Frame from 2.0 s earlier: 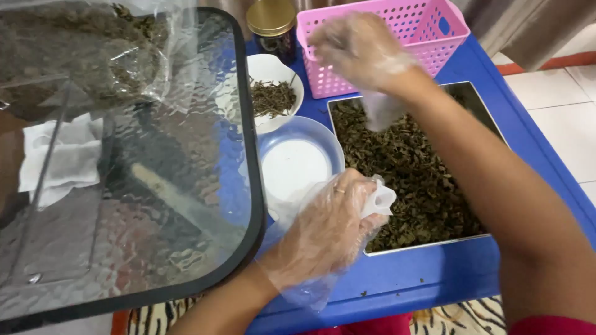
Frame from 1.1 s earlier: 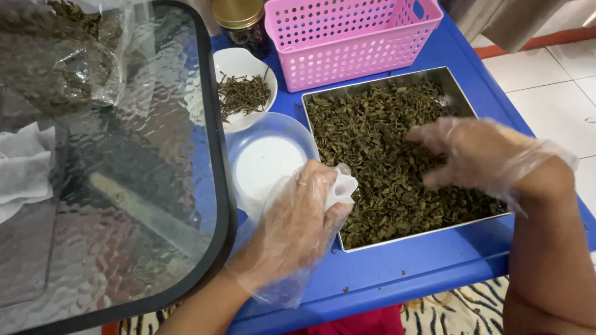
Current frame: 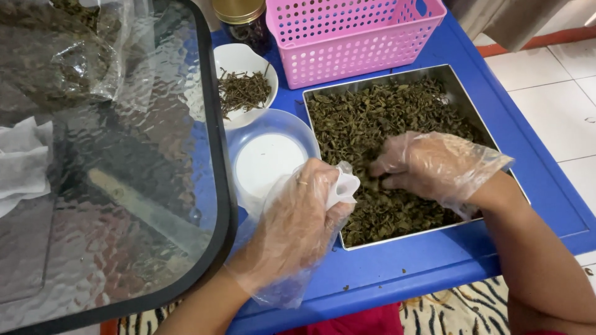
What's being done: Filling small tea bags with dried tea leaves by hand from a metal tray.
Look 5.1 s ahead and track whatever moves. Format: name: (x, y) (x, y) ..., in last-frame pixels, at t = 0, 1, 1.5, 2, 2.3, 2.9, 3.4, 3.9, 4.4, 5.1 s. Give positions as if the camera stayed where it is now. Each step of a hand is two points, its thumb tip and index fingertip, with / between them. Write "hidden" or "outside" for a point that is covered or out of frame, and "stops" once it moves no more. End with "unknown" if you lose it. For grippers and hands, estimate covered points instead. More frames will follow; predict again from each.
white drawstring tea bag: (344, 189) (340, 187) (342, 188) (344, 190) (343, 190) (358, 199) (347, 190) (342, 188) (343, 189) (346, 190)
left hand: (348, 202)/(339, 184) (341, 203)/(337, 186) (342, 205)/(338, 182) (347, 205)/(338, 184) (347, 205)/(337, 184) (362, 217)/(354, 189) (353, 205)/(340, 183) (346, 199)/(337, 190) stops
right hand: (388, 182)/(374, 171) (389, 191)/(371, 175) (398, 132)/(384, 131) (369, 162)/(360, 158) (379, 154)/(375, 156) (258, 64)/(258, 71) (353, 91)/(371, 102) (390, 147)/(384, 144) (392, 154)/(380, 156) (389, 151)/(378, 149)

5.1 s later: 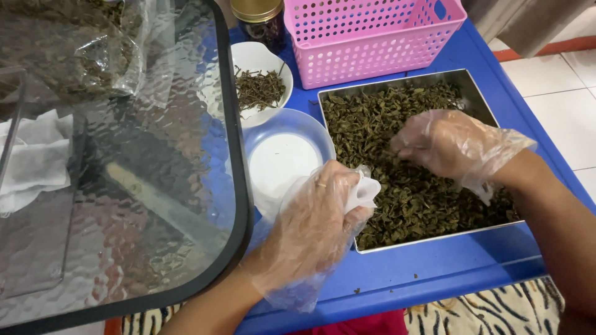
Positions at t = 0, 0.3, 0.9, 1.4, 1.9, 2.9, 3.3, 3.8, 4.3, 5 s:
white drawstring tea bag: (363, 193) (362, 191) (366, 194) (376, 201) (368, 195) (364, 189) (364, 191) (366, 192) (371, 196) (365, 190)
left hand: (361, 203)/(354, 191) (365, 203)/(356, 189) (368, 207)/(360, 190) (380, 218)/(372, 193) (371, 210)/(364, 190) (367, 202)/(359, 183) (369, 204)/(361, 187) (369, 207)/(362, 188) (375, 210)/(368, 189) (368, 203)/(358, 186)
right hand: (403, 154)/(392, 152) (404, 147)/(398, 148) (402, 143)/(392, 142) (271, 77)/(273, 80) (388, 115)/(393, 128) (438, 149)/(416, 139) (432, 174)/(419, 182) (433, 173)/(425, 173) (352, 111)/(352, 115) (403, 150)/(402, 148)

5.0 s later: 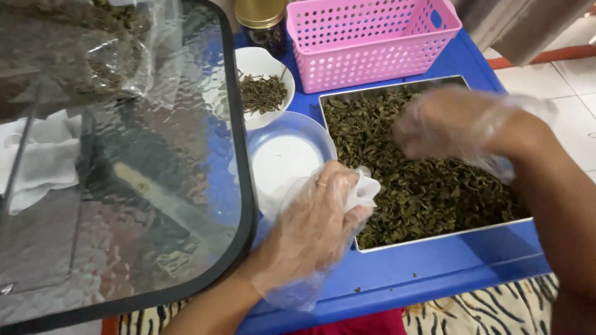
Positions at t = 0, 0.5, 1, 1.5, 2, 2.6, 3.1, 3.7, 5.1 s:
right hand: (400, 153)/(399, 151) (447, 157)/(424, 159) (417, 167)/(419, 177) (422, 152)/(403, 160) (387, 166)/(385, 172) (406, 146)/(391, 144) (379, 164)/(377, 153) (382, 145)/(376, 142) (402, 140)/(391, 128)

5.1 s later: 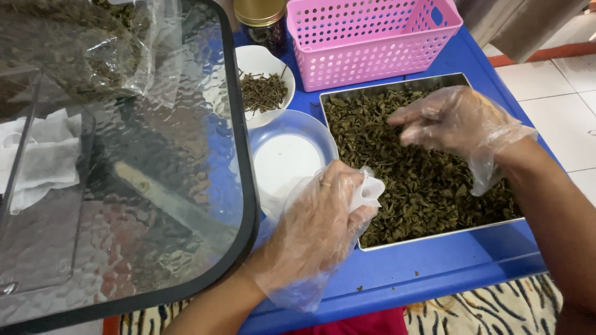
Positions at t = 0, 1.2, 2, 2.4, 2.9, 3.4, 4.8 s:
white drawstring tea bag: (368, 193) (371, 194) (364, 183) (365, 182) (375, 196) (373, 183) (394, 170)
pinch of dried tea leaves: hidden hidden hidden hidden (429, 157) (393, 166) hidden
left hand: (369, 203)/(361, 193) (375, 209)/(366, 190) (367, 196)/(359, 179) (372, 194)/(362, 186) (385, 209)/(366, 182) (388, 196)/(363, 163) (392, 156)/(394, 155)
right hand: (404, 137)/(392, 125) (363, 126)/(362, 129) (418, 140)/(409, 132) (416, 165)/(417, 167) (434, 159)/(419, 151) (401, 175)/(401, 157) (406, 139)/(406, 150)

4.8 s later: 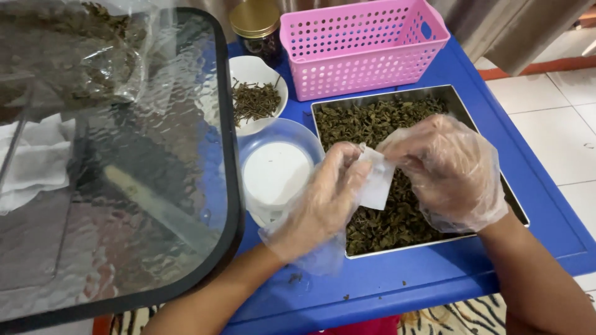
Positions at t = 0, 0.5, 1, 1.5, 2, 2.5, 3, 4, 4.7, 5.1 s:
white drawstring tea bag: (374, 180) (362, 172) (361, 177) (370, 163) (370, 151) (368, 149) (367, 171) (356, 164) (365, 172) (343, 160)
left hand: (370, 166)/(375, 165) (354, 161)/(358, 169) (350, 162)/(356, 166) (352, 163)/(358, 154) (367, 173)/(366, 137) (354, 163)/(358, 151) (363, 194)/(361, 154) (373, 190)/(352, 142) (376, 188)/(363, 163) (361, 170)/(356, 152)
right hand: (387, 150)/(386, 160) (373, 168)/(372, 153) (381, 163)/(375, 135) (377, 154)/(380, 111) (385, 159)/(396, 95) (377, 163)/(394, 99) (369, 184)/(380, 136) (397, 180)/(389, 185) (399, 163)/(401, 154) (393, 161)/(395, 152)

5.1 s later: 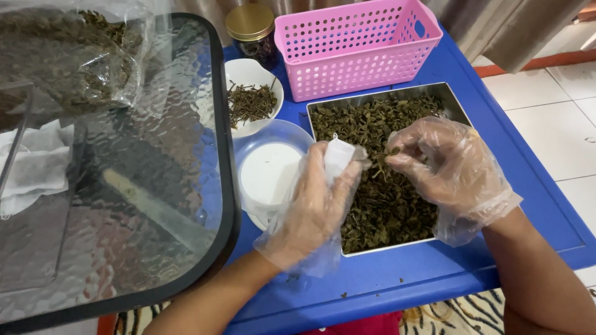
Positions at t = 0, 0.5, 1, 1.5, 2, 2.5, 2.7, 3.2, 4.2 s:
white drawstring tea bag: (338, 159) (342, 169) (339, 169) (341, 170) (340, 168) (357, 180) (361, 182) (367, 185) (364, 177)
pinch of dried tea leaves: (392, 152) (373, 164) (394, 145) (383, 153) (375, 164) (397, 146) (383, 165) (384, 180) hidden
left hand: (355, 168)/(351, 151) (369, 176)/(354, 164) (364, 174)/(355, 165) (368, 177)/(357, 167) (370, 178)/(359, 165) (376, 194)/(356, 173) (384, 200)/(356, 172) (390, 204)/(359, 171) (370, 185)/(357, 171)
right hand: (387, 160)/(390, 151) (369, 168)/(372, 163) (386, 152)/(389, 150) (379, 161)/(381, 162) (375, 167)/(375, 166) (395, 154)/(397, 153) (387, 172)/(386, 167) (387, 189)/(379, 180) (367, 194)/(364, 178)

